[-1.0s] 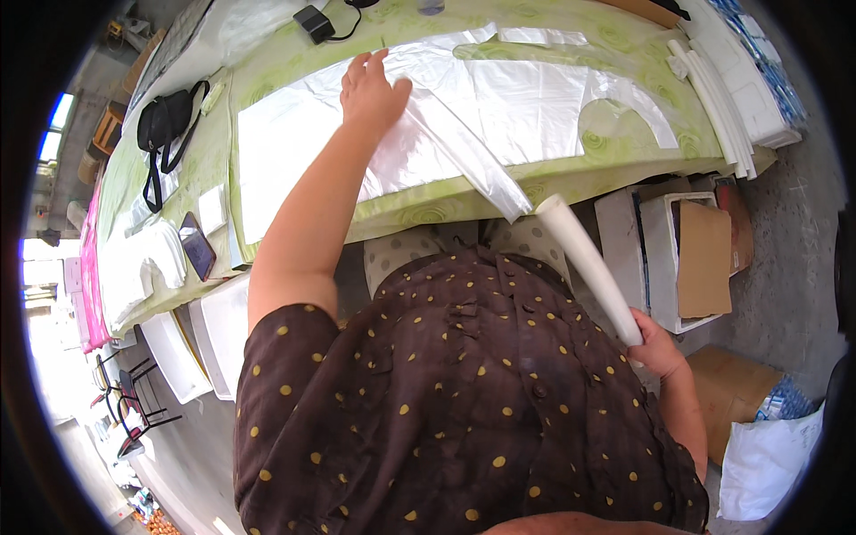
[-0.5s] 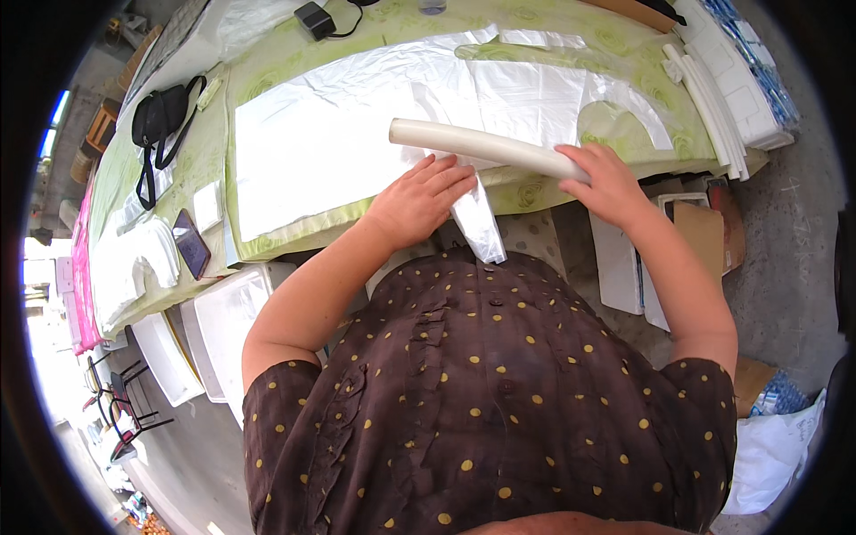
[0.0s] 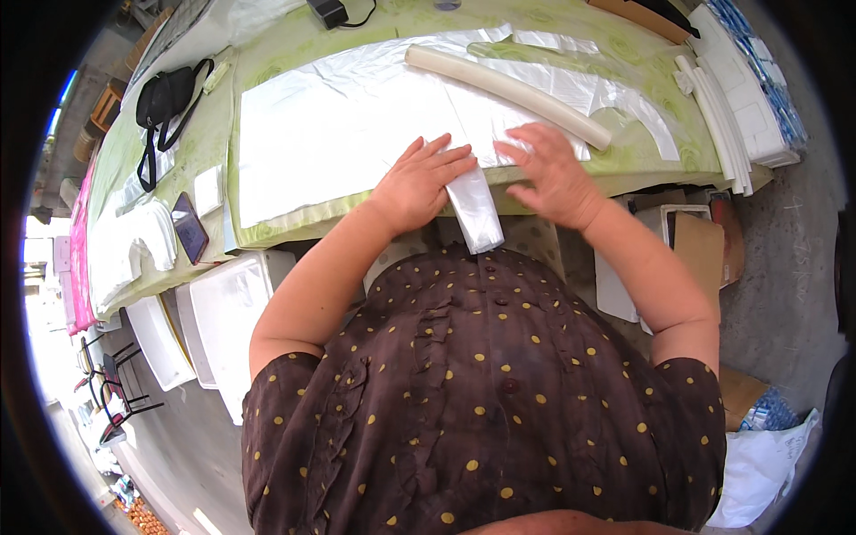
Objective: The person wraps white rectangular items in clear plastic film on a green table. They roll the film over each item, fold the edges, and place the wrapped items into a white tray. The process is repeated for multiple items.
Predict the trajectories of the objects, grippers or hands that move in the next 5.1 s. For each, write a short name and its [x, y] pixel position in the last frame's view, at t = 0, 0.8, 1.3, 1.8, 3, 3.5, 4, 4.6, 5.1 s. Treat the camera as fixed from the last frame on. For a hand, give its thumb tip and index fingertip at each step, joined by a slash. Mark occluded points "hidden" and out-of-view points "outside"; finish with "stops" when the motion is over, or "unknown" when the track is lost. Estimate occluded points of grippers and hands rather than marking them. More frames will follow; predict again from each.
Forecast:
folded white plastic sheet: [467, 187] [437, 138] [430, 135] [433, 140] [428, 144] [425, 138] [432, 144] [415, 218] [352, 197]
left hand: [441, 186]/[471, 160] [427, 168]/[393, 112] [423, 164]/[415, 127] [448, 167]/[430, 114] [419, 159]/[397, 117] [411, 148]/[390, 104] [435, 164]/[429, 125] [413, 207]/[420, 196] [342, 206]/[339, 184]
right hand: [516, 181]/[499, 140] [448, 145]/[456, 150] [441, 138]/[449, 136] [442, 134]/[447, 120] [443, 148]/[455, 147] [445, 139]/[455, 142] [441, 142]/[429, 110] [434, 208]/[428, 171] [438, 199]/[437, 179]

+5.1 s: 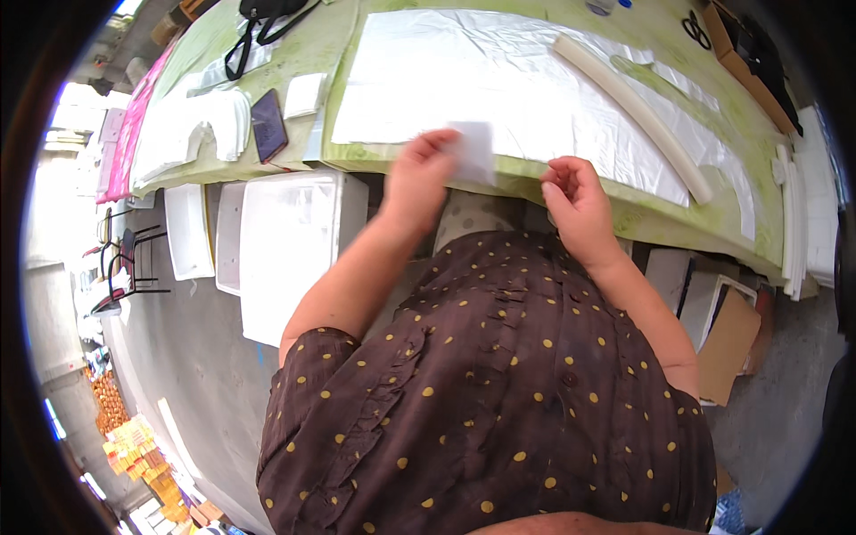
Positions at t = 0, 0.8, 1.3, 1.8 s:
roll of plastic film: [639, 111] [639, 111] [621, 111] [603, 140]
folded white plastic sheet: [469, 152] [313, 83] stops
left hand: [446, 157]/[449, 135] [321, 87]/[297, 71] [460, 93]/[450, 50] [602, 175]/[613, 139]
right hand: [545, 186]/[550, 168] [584, 188]/[585, 171] [650, 195]/[659, 159] [639, 202]/[659, 177]

